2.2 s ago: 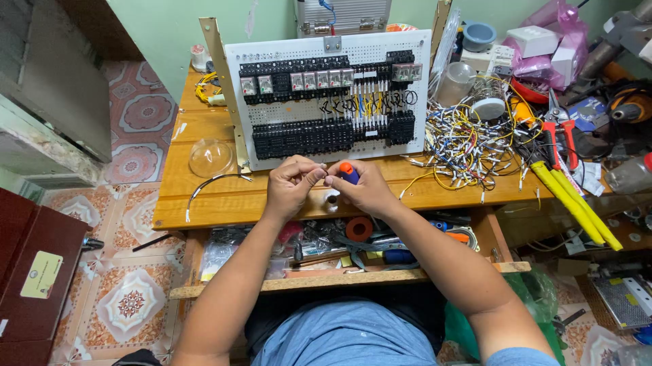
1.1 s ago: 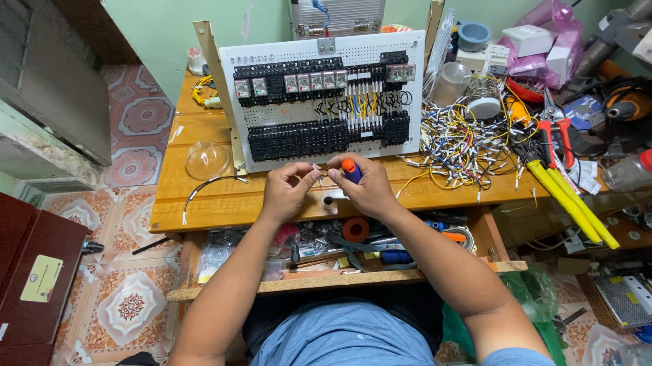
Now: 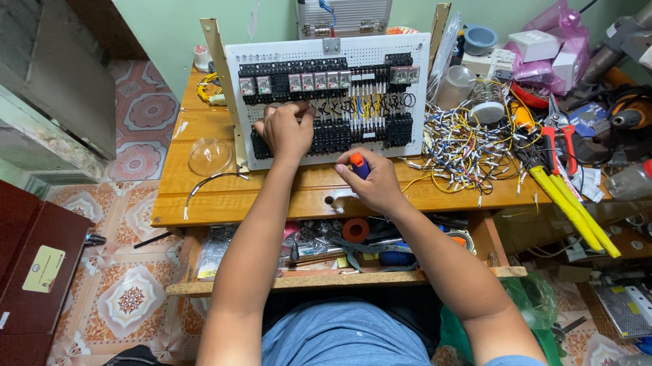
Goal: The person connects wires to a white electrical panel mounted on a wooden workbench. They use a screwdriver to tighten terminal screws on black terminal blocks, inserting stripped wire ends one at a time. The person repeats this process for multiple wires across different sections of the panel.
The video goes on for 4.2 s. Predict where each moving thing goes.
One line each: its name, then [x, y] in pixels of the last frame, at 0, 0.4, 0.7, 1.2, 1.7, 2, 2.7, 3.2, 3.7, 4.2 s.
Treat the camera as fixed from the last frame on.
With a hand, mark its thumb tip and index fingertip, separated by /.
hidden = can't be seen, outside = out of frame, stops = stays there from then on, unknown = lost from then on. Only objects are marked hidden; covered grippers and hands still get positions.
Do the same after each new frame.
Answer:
blue and orange screwdriver: [360, 168] [356, 169] [354, 171] [352, 172] [352, 172] [361, 165] [360, 167] [359, 168] [358, 170] [367, 150]
right hand: [337, 166]/[338, 159] [336, 171]/[336, 163] [335, 172]/[336, 165] [332, 176]/[334, 168] [337, 179]/[332, 167] [344, 170]/[342, 161] [344, 172]/[341, 163] [343, 173]/[339, 166] [342, 174]/[338, 167] [346, 158]/[349, 139]

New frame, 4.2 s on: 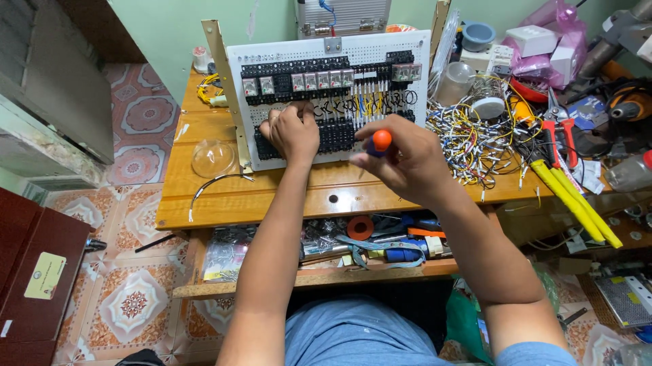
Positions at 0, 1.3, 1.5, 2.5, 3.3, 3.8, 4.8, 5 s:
blue and orange screwdriver: [376, 145] hidden hidden hidden hidden hidden [378, 131] [381, 132]
right hand: [355, 154]/[358, 135] [318, 102]/[321, 95] [314, 103]/[315, 94] [303, 109]/[310, 94] [313, 114]/[311, 108] [313, 110]/[318, 110] [391, 121]/[396, 122] [392, 120]/[397, 123]

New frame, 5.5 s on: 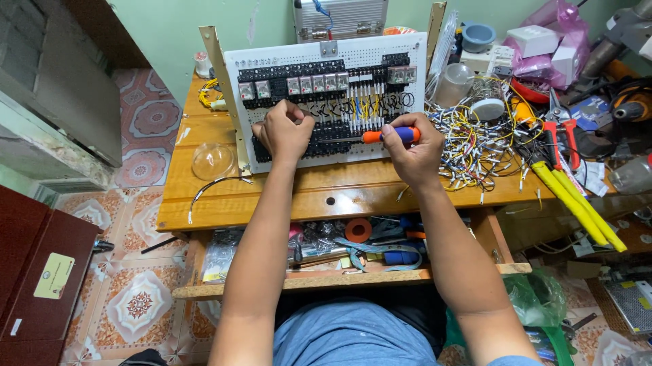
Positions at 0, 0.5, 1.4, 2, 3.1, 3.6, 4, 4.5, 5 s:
blue and orange screwdriver: [377, 136] [377, 137] [334, 151] stops
right hand: [387, 125]/[392, 126] [388, 125]/[393, 127] [314, 132]/[312, 134] [313, 128]/[312, 129] stops

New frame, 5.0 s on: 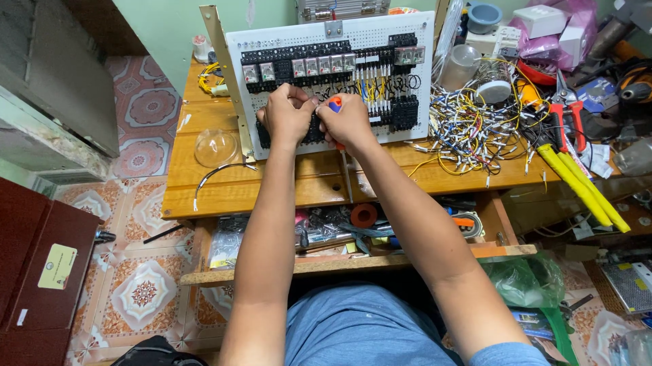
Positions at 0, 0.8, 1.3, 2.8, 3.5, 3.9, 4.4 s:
blue and orange screwdriver: [339, 139] [385, 150] [391, 156] [392, 161] [391, 161] [391, 160] [387, 157]
right hand: [321, 110]/[318, 113] [358, 116]/[353, 107] [367, 123]/[361, 116] [368, 130]/[365, 125] [368, 131]/[364, 126] [367, 133]/[363, 128] [384, 128]/[380, 123]

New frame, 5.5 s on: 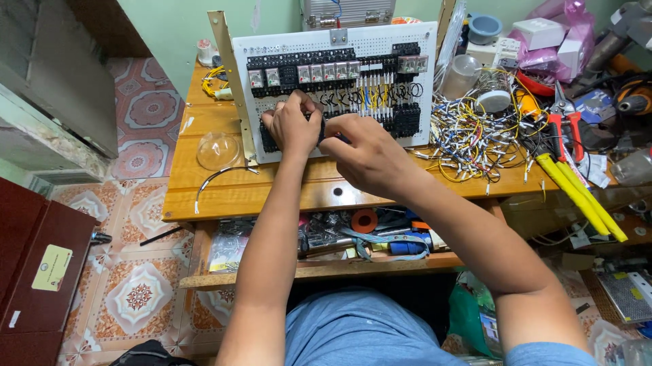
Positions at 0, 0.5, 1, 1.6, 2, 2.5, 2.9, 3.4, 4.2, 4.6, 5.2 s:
blue and orange screwdriver: [327, 134] hidden hidden [329, 153] [327, 154] [321, 155] [322, 156] [323, 156] [321, 157] [352, 146] [492, 148]
right hand: [333, 148]/[330, 149] [329, 134]/[331, 133] [324, 141]/[333, 141] [325, 157]/[322, 145] [320, 161]/[321, 145] [312, 160]/[315, 143] [313, 162]/[314, 143] [314, 162]/[316, 144] [311, 163]/[311, 144] [337, 153]/[341, 140] [516, 130]/[507, 135]

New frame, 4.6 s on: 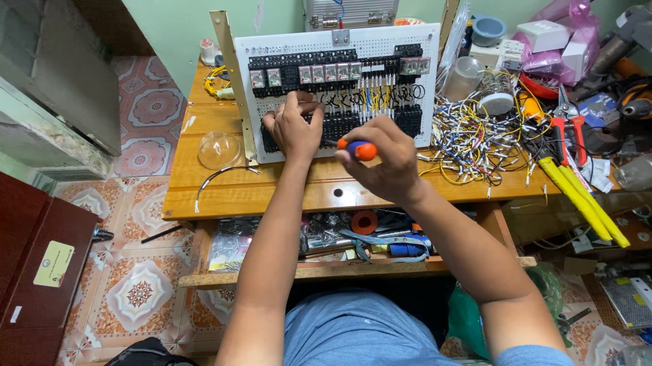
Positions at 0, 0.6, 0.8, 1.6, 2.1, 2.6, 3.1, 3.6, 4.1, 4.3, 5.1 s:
blue and orange screwdriver: [352, 147] [494, 151] [539, 155] [483, 161] [485, 152] [541, 101] [503, 154] [501, 157] [516, 149] [511, 147] [530, 130]
left hand: [322, 107]/[309, 101] [319, 111]/[311, 101] [319, 104]/[316, 104] [321, 106]/[319, 108] [321, 106]/[318, 108] [320, 105]/[319, 106] [321, 107]/[318, 108] [322, 107]/[318, 108] [322, 107]/[320, 109] [321, 107]/[319, 109] [319, 99]/[321, 99]
right hand: [338, 154]/[342, 141] [518, 133]/[509, 138] [579, 139]/[561, 144] [476, 175]/[475, 163] [473, 162]/[476, 157] [517, 108]/[515, 113] [492, 166]/[494, 151] [489, 171]/[498, 152] [504, 161]/[509, 146] [504, 157]/[504, 141] [514, 125]/[513, 121]

